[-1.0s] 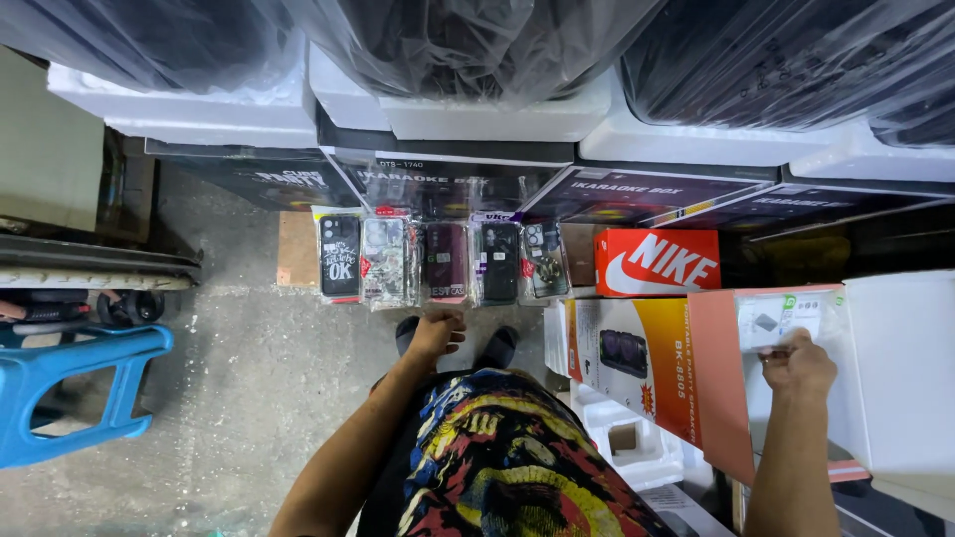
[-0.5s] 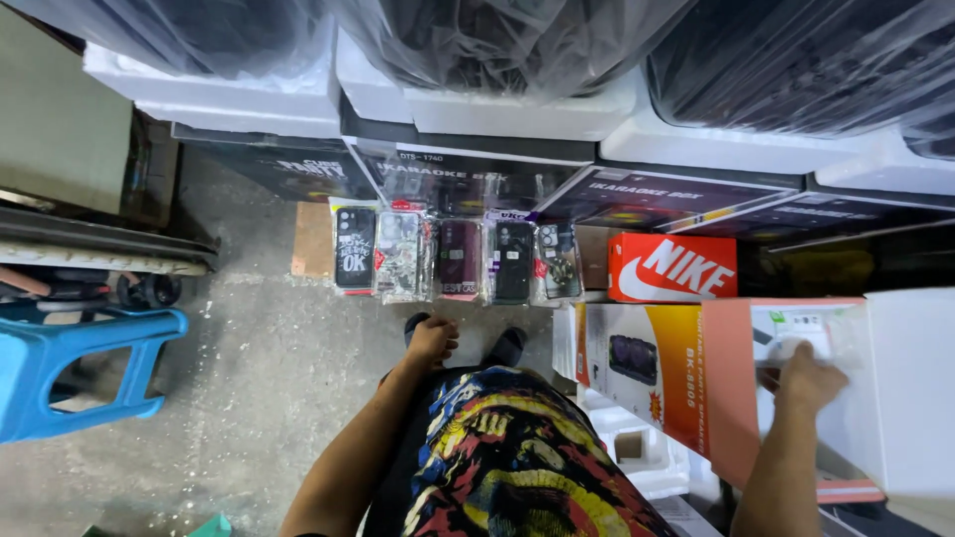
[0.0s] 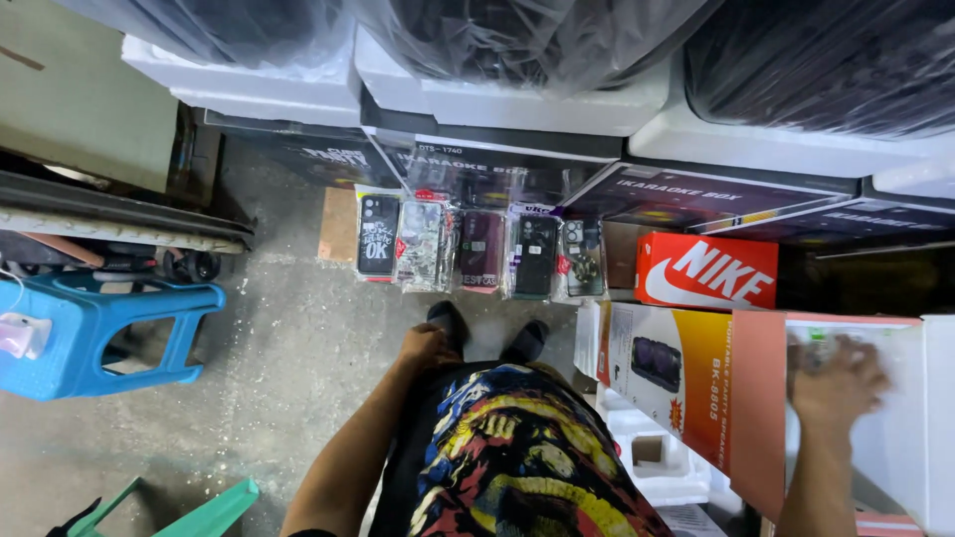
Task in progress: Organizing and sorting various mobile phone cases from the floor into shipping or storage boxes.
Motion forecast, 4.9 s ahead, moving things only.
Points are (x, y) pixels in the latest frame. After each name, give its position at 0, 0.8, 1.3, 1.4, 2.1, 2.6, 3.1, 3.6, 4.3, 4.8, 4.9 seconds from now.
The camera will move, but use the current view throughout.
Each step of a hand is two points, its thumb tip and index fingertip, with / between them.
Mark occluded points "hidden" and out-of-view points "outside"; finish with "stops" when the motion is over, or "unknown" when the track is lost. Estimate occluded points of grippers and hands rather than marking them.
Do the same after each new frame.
maroon phone case in clear packaging: (479, 249) (479, 249) (484, 236) (484, 238) (514, 265) (511, 279) (510, 278) (531, 276) (907, 385) (857, 371) (855, 364)
left hand: (451, 322)/(452, 322) (484, 269)/(482, 272) (481, 249)/(485, 257) (485, 248)/(488, 254) (495, 319)/(499, 311) (492, 232)/(500, 232) (468, 212)/(487, 226) (499, 274)/(508, 261) (511, 303)/(514, 299) (504, 316)/(505, 311) (503, 318)/(503, 313)
right hand: (799, 346)/(852, 342) (855, 372)/(890, 364) (774, 364)/(785, 357) (730, 352)/(741, 337) (525, 269)/(527, 251) (535, 270)/(526, 266) (545, 282)/(546, 265) (547, 292)/(549, 277) (900, 395)/(906, 399) (840, 370)/(833, 384) (831, 366)/(828, 394)

